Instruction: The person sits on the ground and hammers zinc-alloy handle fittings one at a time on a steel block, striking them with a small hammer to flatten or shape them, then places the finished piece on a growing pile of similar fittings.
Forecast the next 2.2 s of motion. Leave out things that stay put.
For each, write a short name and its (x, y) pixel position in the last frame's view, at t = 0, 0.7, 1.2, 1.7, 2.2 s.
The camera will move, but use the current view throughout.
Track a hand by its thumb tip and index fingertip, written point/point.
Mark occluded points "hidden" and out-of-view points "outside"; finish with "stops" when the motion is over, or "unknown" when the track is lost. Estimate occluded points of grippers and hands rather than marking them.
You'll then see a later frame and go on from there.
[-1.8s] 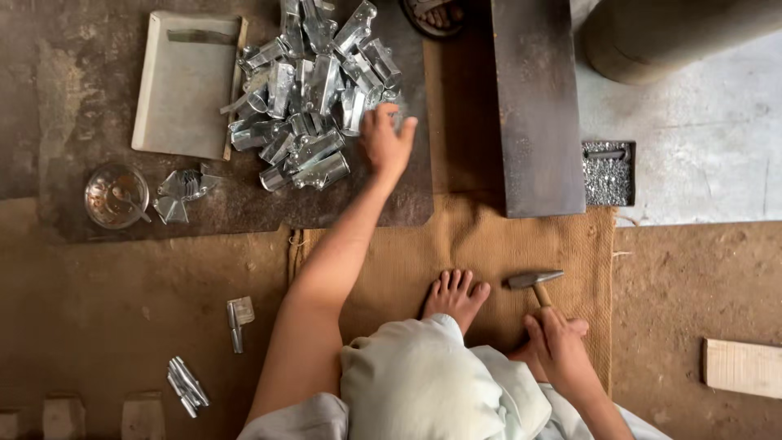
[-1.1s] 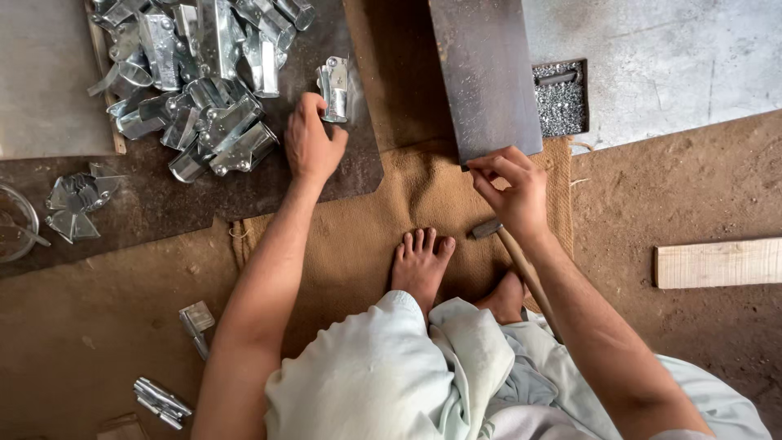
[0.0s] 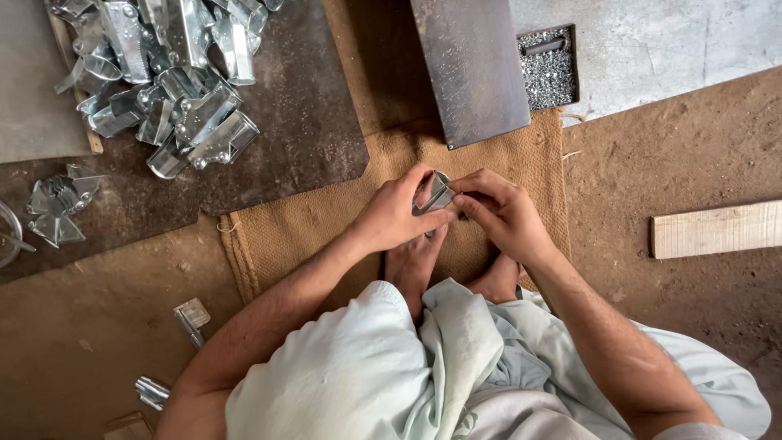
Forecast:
small hammer with wooden handle: (464, 215) (464, 215) (520, 229) (502, 184) (530, 189)
shiny metal handle fitting: (435, 193) (430, 180) (443, 150) (445, 143) (448, 146)
left hand: (449, 219)/(432, 178) (441, 190)/(418, 178) (456, 157)/(429, 153) (455, 153)/(430, 138) (460, 154)/(431, 143)
right hand: (461, 205)/(453, 189) (477, 201)/(479, 181) (530, 264)/(530, 281) (521, 221)/(539, 225) (531, 216)/(552, 216)

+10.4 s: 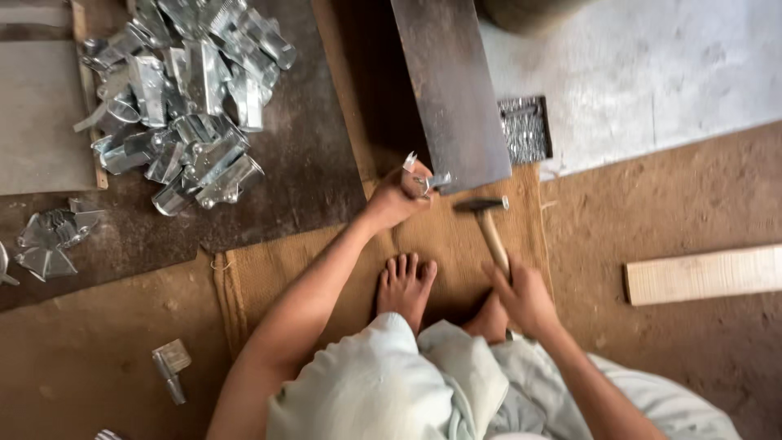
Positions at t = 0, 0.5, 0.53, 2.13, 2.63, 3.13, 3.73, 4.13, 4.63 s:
small hammer with wooden handle: (492, 238) (491, 225) (491, 225) hidden hidden hidden (550, 229) (534, 214) (502, 208)
shiny metal handle fitting: (420, 181) (374, 197) (376, 197) hidden hidden (453, 167) (445, 114) (443, 122) (435, 135)
left hand: (430, 200)/(425, 183) (389, 221)/(386, 212) (390, 222)/(386, 212) unknown
right hand: (486, 266)/(491, 262) (437, 240)/(440, 194) (431, 246)/(428, 202) unknown

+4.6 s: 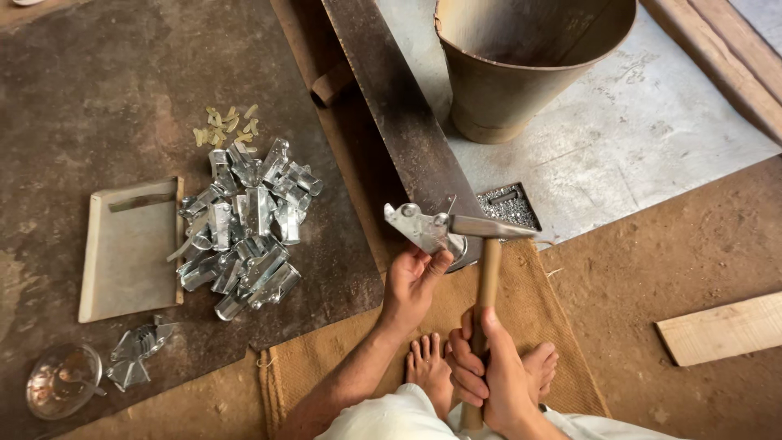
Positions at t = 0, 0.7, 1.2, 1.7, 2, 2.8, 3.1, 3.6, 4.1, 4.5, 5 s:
small hammer with wooden handle: (489, 279) (498, 278) (483, 279) (565, 242) (523, 250) (523, 327) (487, 331) (487, 331) hidden hidden hidden
shiny metal handle fitting: (423, 230) (431, 231) (418, 228) (404, 243) (419, 245) (416, 251) (435, 263) (451, 277) (460, 282) (460, 285) (460, 288)
left hand: (446, 255)/(455, 240) (450, 258)/(445, 236) (440, 257)/(438, 247) (416, 262)/(395, 245) (431, 258)/(410, 240) (427, 279)/(411, 262) (444, 292)/(427, 272) (458, 305)/(435, 277) (461, 318)/(455, 297) (461, 320)/(461, 301) (464, 326)/(463, 307)
right hand: (489, 310)/(469, 332) (500, 311)/(479, 333) (500, 312)/(482, 339) (540, 242)/(535, 255) (485, 232)/(489, 244) (513, 335)/(530, 336) (492, 318)/(492, 313) (470, 291)/(471, 288) (478, 298)/(476, 290) (477, 307)/(480, 296) (478, 308)/(480, 299)

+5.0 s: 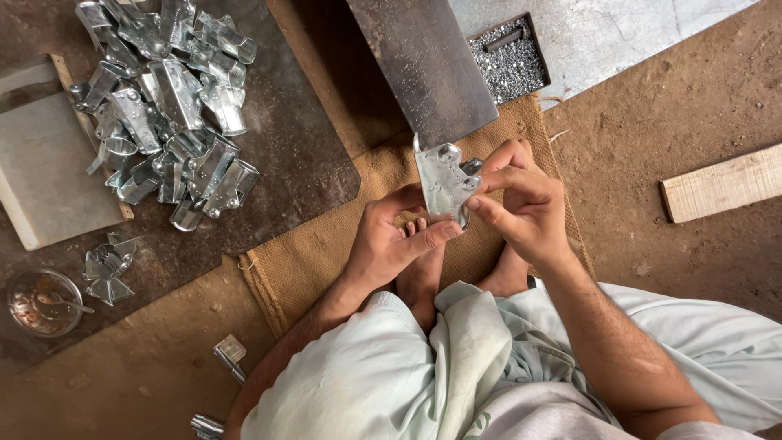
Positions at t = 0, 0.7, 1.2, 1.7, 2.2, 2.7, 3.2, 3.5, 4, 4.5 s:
small hammer with wooden handle: hidden hidden hidden hidden hidden hidden (502, 212) (508, 210) (491, 168) (465, 172)
shiny metal handle fitting: (446, 183) (459, 193) (464, 200) (466, 212) (460, 195) (455, 190) (394, 137) (399, 127) (410, 132) (416, 129)
left hand: (452, 232)/(450, 206) (460, 236)/(447, 193) (458, 246)/(456, 218) (453, 261)/(467, 237) (454, 244)/(454, 231) (445, 238)/(449, 225) (409, 165)/(388, 146) (417, 156)/(401, 157) (429, 161)/(418, 165) (429, 158)/(417, 159)
right hand: (469, 206)/(472, 193) (488, 210)/(483, 201) (487, 223)/(492, 207) (486, 231)/(502, 216) (490, 217)/(508, 209) (479, 210)/(497, 206) (517, 239)/(537, 221) (530, 248)/(534, 249) (504, 214)/(511, 172) (486, 213)/(483, 171)

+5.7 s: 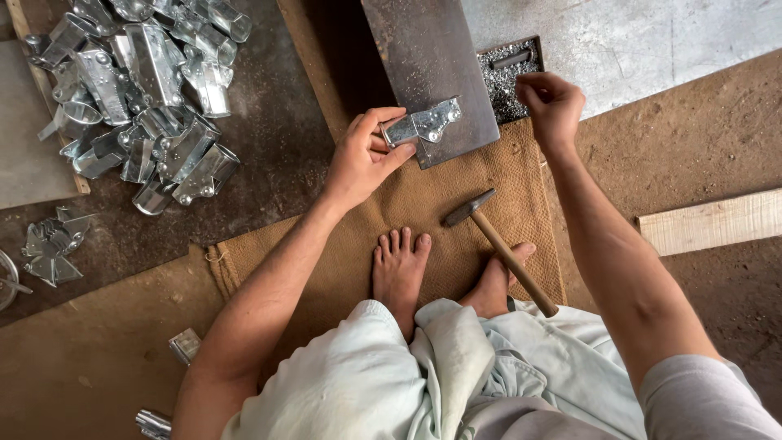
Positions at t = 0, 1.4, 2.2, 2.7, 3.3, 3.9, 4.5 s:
small hammer with wooden handle: (496, 242) hidden (496, 234) (500, 202) (496, 183) (523, 181) (496, 237)
shiny metal handle fitting: (422, 123) (465, 210) (434, 134) (435, 139) (438, 135) (435, 131) (423, 140)
left hand: (411, 148)/(398, 111) (424, 225)/(446, 220) (424, 156)/(420, 114) (432, 162)/(431, 122) (433, 155)/(433, 117) (434, 148)/(431, 109) (420, 159)/(416, 123)
right hand: (523, 83)/(521, 78) (480, 234)/(464, 197) (498, 255)/(521, 246) (514, 247)/(521, 264) (506, 221)/(525, 230) (529, 217)/(550, 219) (503, 257)/(516, 266)

